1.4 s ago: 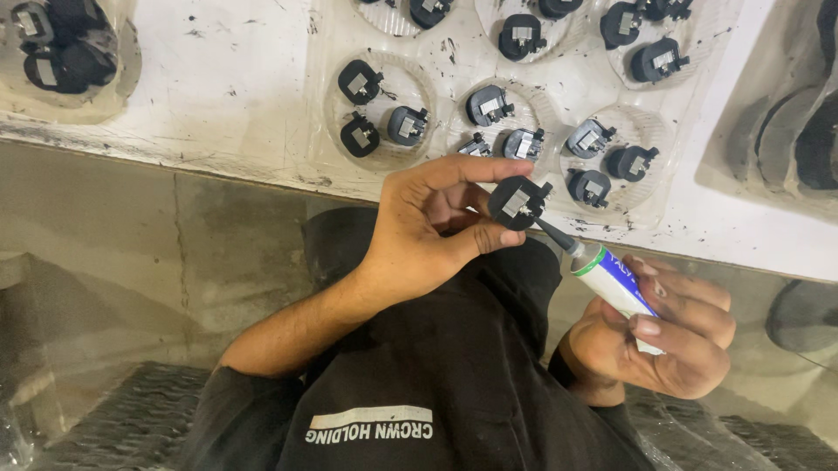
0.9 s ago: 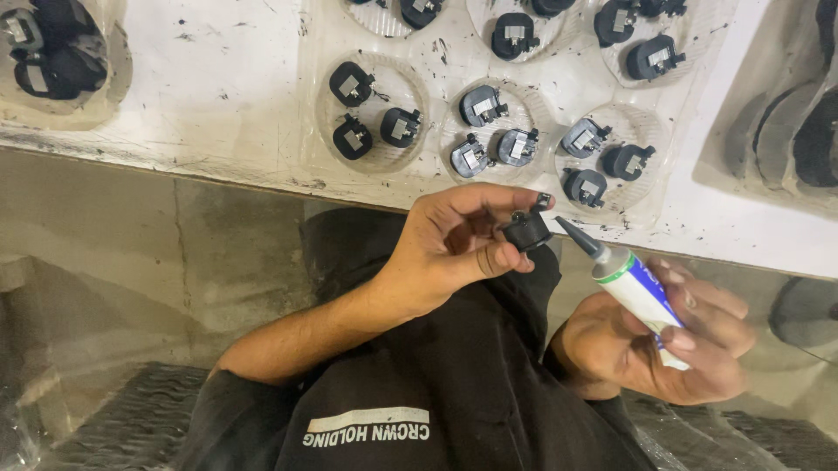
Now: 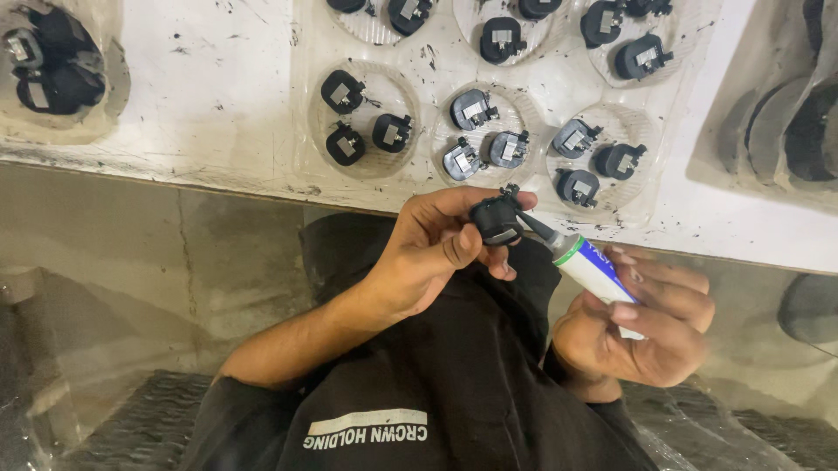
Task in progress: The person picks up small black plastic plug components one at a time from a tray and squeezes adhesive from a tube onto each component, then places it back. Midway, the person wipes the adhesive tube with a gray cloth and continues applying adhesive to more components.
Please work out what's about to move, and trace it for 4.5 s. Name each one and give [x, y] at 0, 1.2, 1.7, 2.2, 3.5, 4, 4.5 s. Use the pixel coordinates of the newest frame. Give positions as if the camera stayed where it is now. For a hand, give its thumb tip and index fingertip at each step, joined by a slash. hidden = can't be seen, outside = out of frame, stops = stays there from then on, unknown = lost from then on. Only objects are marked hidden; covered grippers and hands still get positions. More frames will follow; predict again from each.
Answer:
white and blue adhesive tube: [589, 268] [652, 244] [645, 237] [642, 225] [589, 275] [595, 294] [578, 322]
small black plug component: hidden hidden hidden outside [490, 236] [496, 244] [504, 244]
right hand: [591, 289]/[631, 304] [665, 271]/[699, 274] [657, 267]/[692, 269] [656, 255]/[689, 249] [592, 309]/[641, 305] [597, 323]/[636, 324] [581, 353]/[624, 346]

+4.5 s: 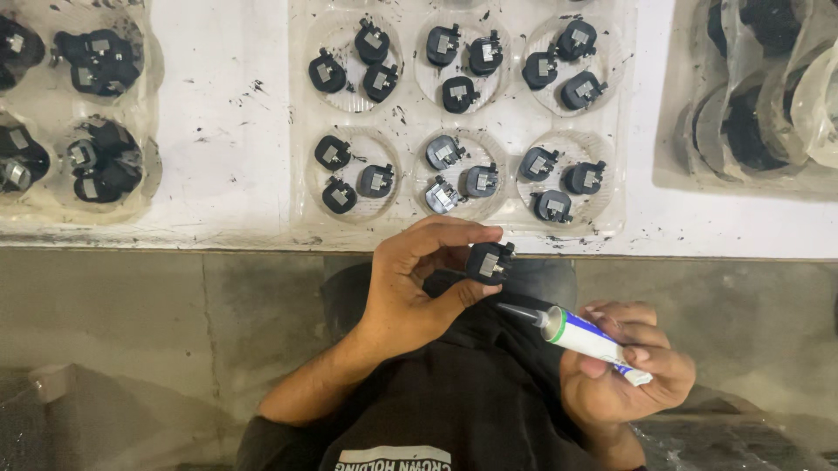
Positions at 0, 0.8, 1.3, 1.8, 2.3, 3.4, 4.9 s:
white and blue adhesive tube: [580, 335] [562, 321] [592, 325] [579, 324] [583, 327] [589, 309] [618, 279]
small black plug component: [488, 263] [482, 246] [491, 249] [493, 256] [495, 254] [510, 267] hidden
left hand: [494, 285]/[493, 232] [486, 270]/[479, 217] [494, 276]/[492, 216] [491, 285]/[497, 225] [496, 284]/[500, 222] [494, 287]/[514, 245] unknown
right hand: [588, 365]/[630, 353] [582, 345]/[621, 329] [594, 348]/[643, 362] [586, 340]/[629, 360] [590, 343]/[630, 364] [597, 335]/[636, 348] [635, 296]/[678, 307]

